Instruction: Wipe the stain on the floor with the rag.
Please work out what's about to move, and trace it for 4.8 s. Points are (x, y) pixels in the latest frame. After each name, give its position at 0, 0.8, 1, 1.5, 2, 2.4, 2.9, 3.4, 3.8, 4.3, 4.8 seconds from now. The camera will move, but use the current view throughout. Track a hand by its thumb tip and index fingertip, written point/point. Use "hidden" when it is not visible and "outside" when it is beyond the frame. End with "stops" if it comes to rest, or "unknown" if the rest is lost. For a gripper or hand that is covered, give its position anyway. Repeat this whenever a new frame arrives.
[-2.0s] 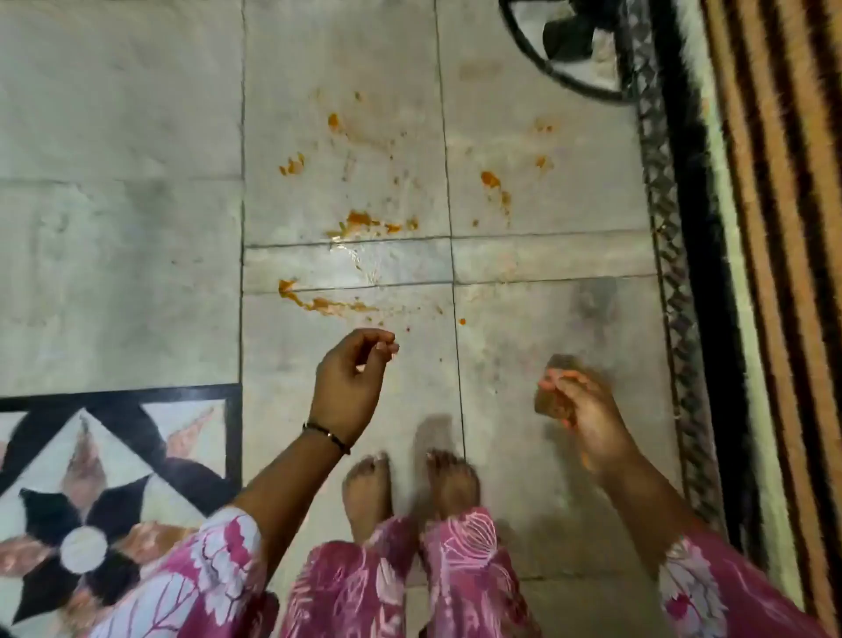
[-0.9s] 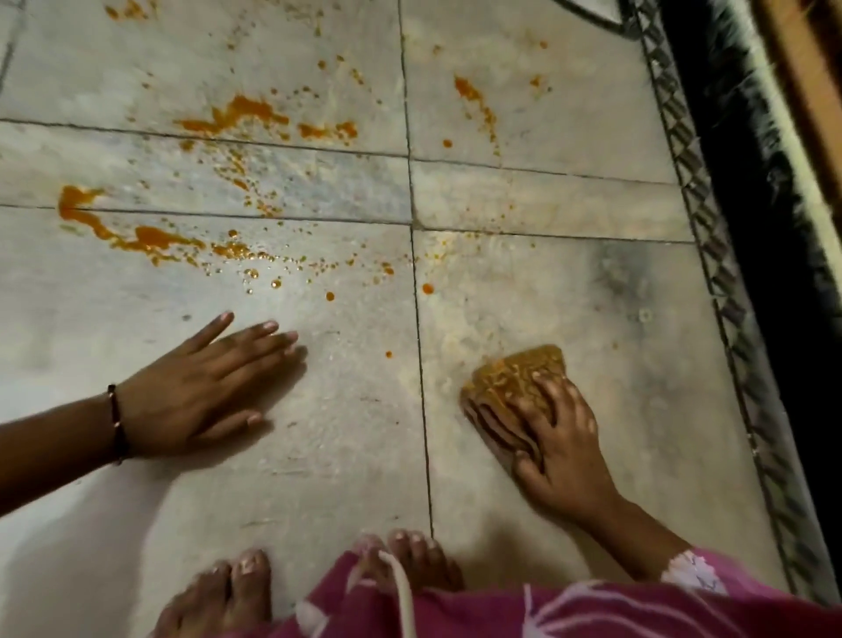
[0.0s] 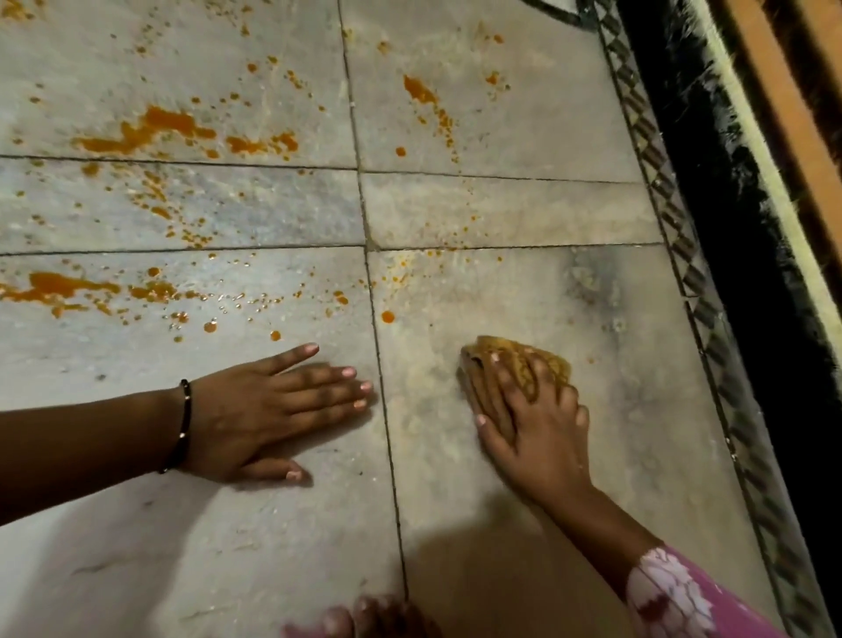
folded mustard-brown rag: (516, 385) (311, 467) (412, 401) (442, 417) (546, 360) (628, 325) (626, 313) (623, 317) (552, 372) (430, 322) (420, 282)
left hand: (316, 465)/(363, 389) (174, 473)/(179, 382) (162, 464)/(167, 374) (256, 462)/(300, 380) (475, 379)/(470, 313) (458, 400)/(465, 344) (458, 400)/(464, 347) (440, 416)/(449, 358) (438, 412)/(444, 355) (361, 419)/(337, 343) (363, 418)/(337, 338)
right hand: (480, 416)/(495, 357) (319, 526)/(281, 475) (401, 451)/(383, 390) (422, 474)/(413, 404) (500, 377)/(525, 318) (582, 315)/(624, 288) (577, 305)/(617, 273) (595, 309)/(626, 289) (533, 385)/(538, 333) (394, 340)/(390, 288) (384, 291)/(381, 249)

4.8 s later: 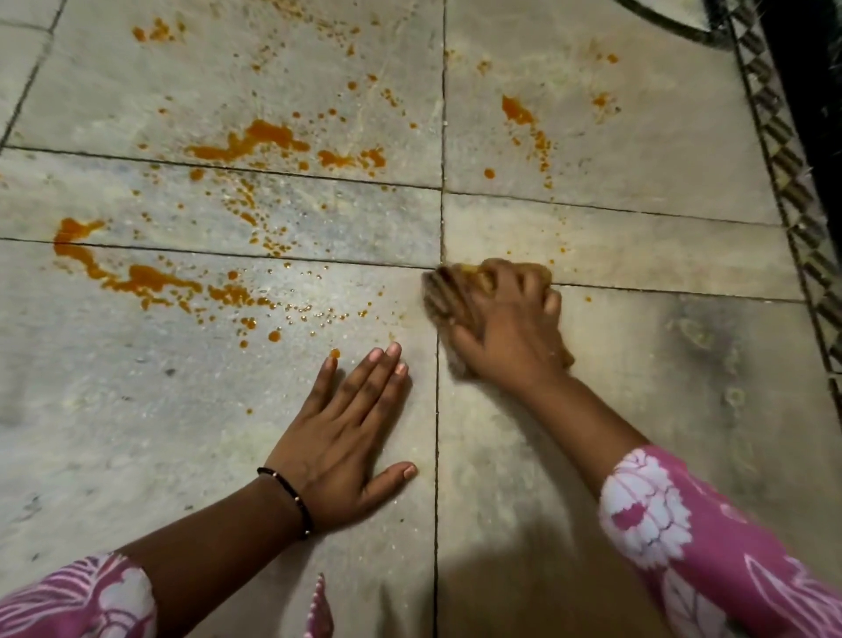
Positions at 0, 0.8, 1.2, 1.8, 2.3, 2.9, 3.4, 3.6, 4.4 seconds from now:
folded mustard-brown rag: (495, 316) (547, 360) (594, 303) (574, 326) (504, 355) (332, 331) (288, 365) (392, 404) (271, 383)
left hand: (413, 458)/(398, 365) (414, 457)/(401, 363) (413, 458)/(404, 369) (412, 458)/(405, 371) (406, 458)/(407, 374) (121, 462)/(127, 368) (98, 462)/(90, 377) (97, 468)/(87, 384) (147, 437)/(138, 345)
right hand: (454, 321)/(457, 274) (497, 358)/(517, 304) (559, 307)/(580, 276) (530, 322)/(545, 274) (469, 383)/(450, 317) (294, 359)/(274, 309) (244, 388)/(222, 330) (339, 418)/(345, 352) (221, 414)/(216, 350)

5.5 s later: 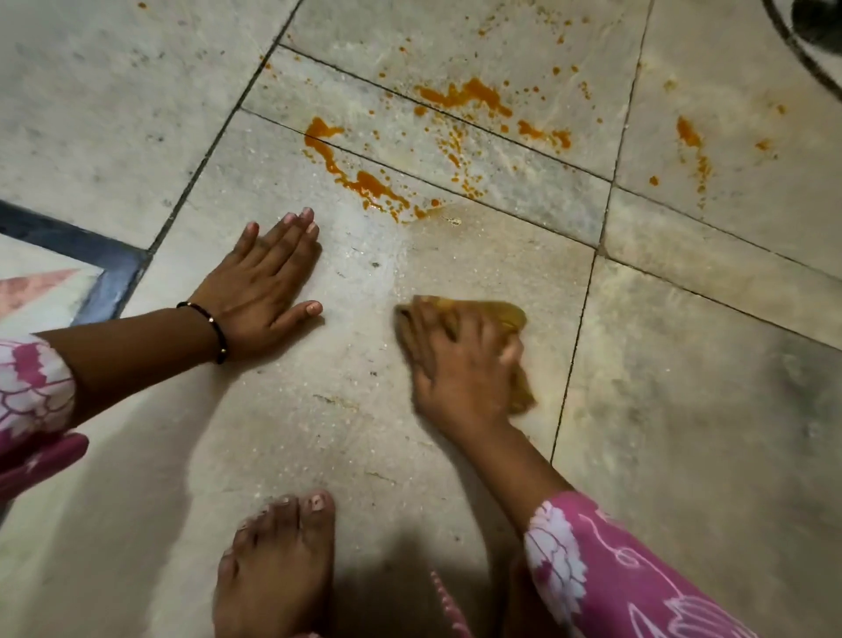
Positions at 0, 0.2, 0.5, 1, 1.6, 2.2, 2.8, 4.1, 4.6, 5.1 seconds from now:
folded mustard-brown rag: (464, 350) (461, 276) (533, 275) (510, 212) (506, 188) (488, 192) (562, 232) (431, 237) (473, 119) (499, 125)
left hand: (322, 296)/(313, 224) (334, 260)/(322, 179) (345, 223)/(301, 161) (313, 211)/(274, 154) (319, 228)/(288, 172) (317, 227)/(285, 170) (323, 231)/(292, 172) (286, 183)/(234, 118) (261, 161)/(215, 117) (308, 187)/(273, 133)
right hand: (416, 364)/(426, 302) (425, 289)/(416, 240) (491, 292)/(501, 239) (474, 202)/(492, 173) (463, 187)/(481, 145) (448, 193)/(465, 150) (524, 228)/(550, 194) (392, 272)/(374, 214) (434, 130)/(430, 78) (455, 135)/(459, 86)

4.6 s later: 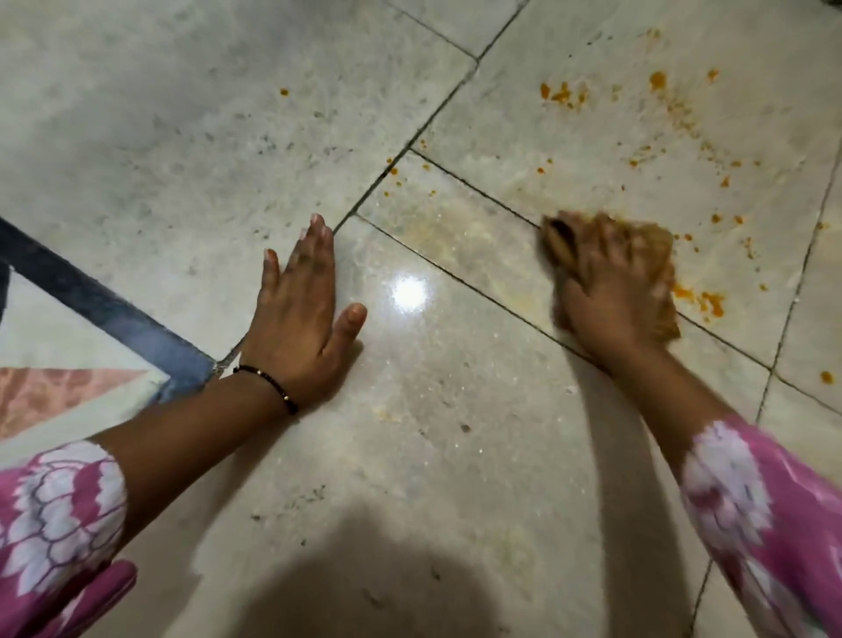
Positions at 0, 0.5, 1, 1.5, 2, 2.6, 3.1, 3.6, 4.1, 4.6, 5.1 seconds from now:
folded mustard-brown rag: (613, 271) (645, 287) (606, 255) (751, 428) (785, 374) (455, 313) (477, 229) (492, 184) (409, 72) (643, 267) (686, 288)
left hand: (368, 299)/(328, 230) (411, 332)/(385, 254) (566, 370)/(530, 246) (555, 387)/(548, 295) (534, 386)/(545, 305) (383, 174)/(361, 126) (358, 232)/(322, 175) (312, 184)/(254, 125) (302, 179)/(235, 122) (439, 225)/(409, 148) (484, 274)/(477, 197)
right hand: (561, 272)/(569, 214) (588, 287)/(603, 230) (551, 264)/(556, 210) (677, 460)/(687, 377) (731, 341)/(800, 319) (392, 341)/(403, 278) (418, 249)/(427, 193) (434, 209)/(441, 153) (360, 77)/(368, 37) (595, 247)/(632, 214) (637, 267)/(675, 232)

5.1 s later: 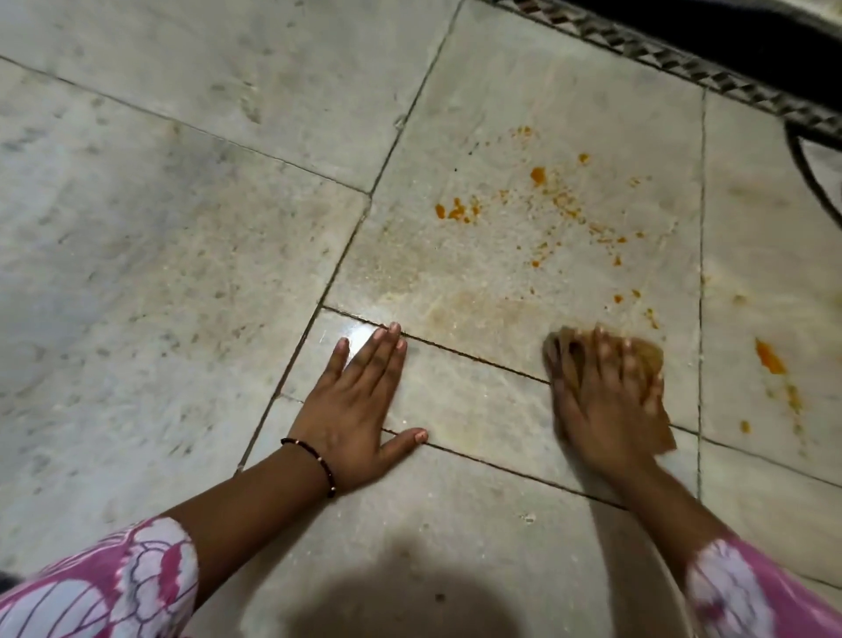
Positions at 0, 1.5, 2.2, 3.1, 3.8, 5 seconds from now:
folded mustard-brown rag: (608, 385) (687, 434) outside (753, 447) (789, 448) (763, 418)
left hand: (423, 423)/(398, 340) (643, 429)/(603, 350) (629, 415)/(599, 350) (707, 426)/(656, 361) (700, 429)/(664, 361) (698, 429)/(661, 362)
right hand: (562, 373)/(587, 327) (646, 457)/(641, 397) (811, 504)/(825, 445) (708, 473)/(704, 401) (745, 462)/(738, 398) (720, 446)/(714, 385)

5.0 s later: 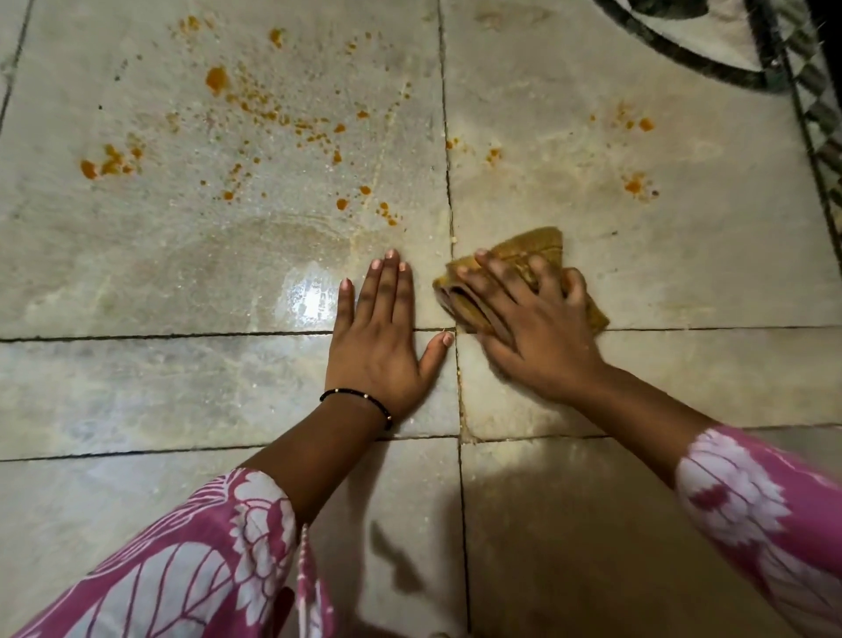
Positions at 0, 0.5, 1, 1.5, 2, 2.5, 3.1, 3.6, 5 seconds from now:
folded mustard-brown rag: (517, 287) (535, 222) (508, 246) (468, 263) (418, 238) (501, 179) (557, 214) (622, 252) (571, 186)
left hand: (446, 324)/(400, 261) (446, 323)/(401, 261) (338, 316)/(275, 253) (338, 316)/(275, 253) (337, 317)/(274, 254) (338, 318)/(278, 254) (337, 322)/(278, 256) (511, 280)/(475, 203) (526, 290)/(487, 214)
right hand: (479, 333)/(466, 267) (485, 253)/(484, 184) (473, 308)/(449, 241) (438, 315)/(414, 256) (368, 279)/(365, 210) (442, 189)/(469, 147) (496, 216)/(530, 171) (568, 275)/(580, 216) (524, 196)/(533, 148)

